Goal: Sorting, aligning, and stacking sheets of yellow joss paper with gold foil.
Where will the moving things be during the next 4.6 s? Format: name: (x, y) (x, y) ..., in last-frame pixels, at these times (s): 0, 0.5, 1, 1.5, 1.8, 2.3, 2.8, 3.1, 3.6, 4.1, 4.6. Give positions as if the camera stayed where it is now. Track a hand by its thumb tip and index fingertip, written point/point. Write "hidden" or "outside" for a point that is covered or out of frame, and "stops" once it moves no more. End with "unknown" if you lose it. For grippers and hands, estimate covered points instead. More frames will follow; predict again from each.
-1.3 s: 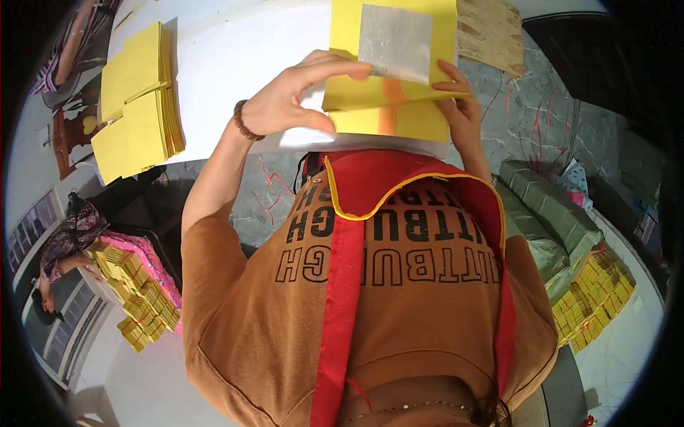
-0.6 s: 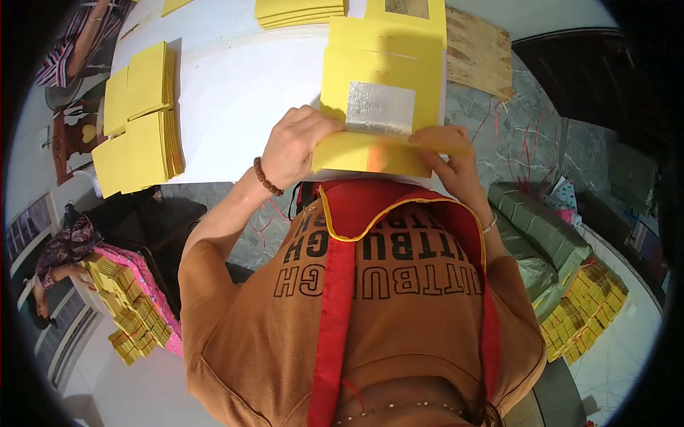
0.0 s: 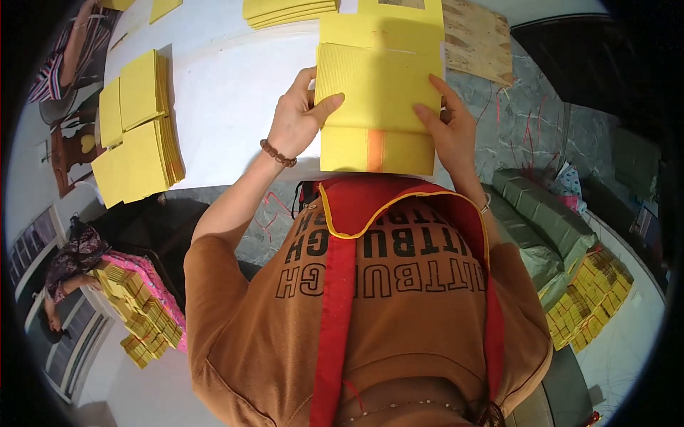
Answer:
yellow joss paper sheets with foil square: (378, 90) (383, 84) (381, 83) (382, 81) (378, 73) outside outside outside outside outside outside
left hand: (339, 97)/(331, 77) (332, 93)/(309, 60) (380, 155)/(393, 107) (373, 138)/(393, 106) (373, 123)/(398, 95) outside (286, 11)/outside (289, 20)/outside (287, 24)/outside (286, 19)/outside (362, 169)/(372, 135)
right hand: (419, 108)/(428, 79) (419, 106)/(423, 86) (414, 117)/(431, 88) (420, 121)/(430, 95) (426, 119)/(432, 94) (428, 114)/(419, 107) (427, 112)/(420, 108) (426, 114)/(420, 110) (430, 113)/(423, 108) (450, 99)/(445, 85) (414, 119)/(414, 106)

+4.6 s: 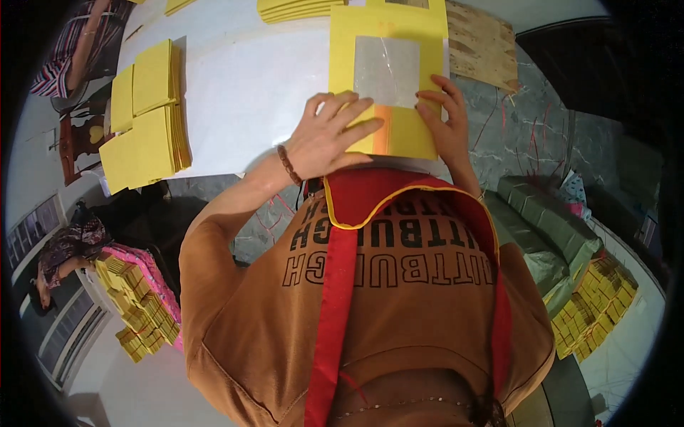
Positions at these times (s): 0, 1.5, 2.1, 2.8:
left hand: (368, 153)/(379, 119) (366, 109)/(365, 113) (349, 112)/(361, 98) (346, 116)/(362, 94)
right hand: (419, 108)/(420, 96) (452, 94)/(426, 95) (427, 111)/(427, 98) (422, 121)/(422, 106)

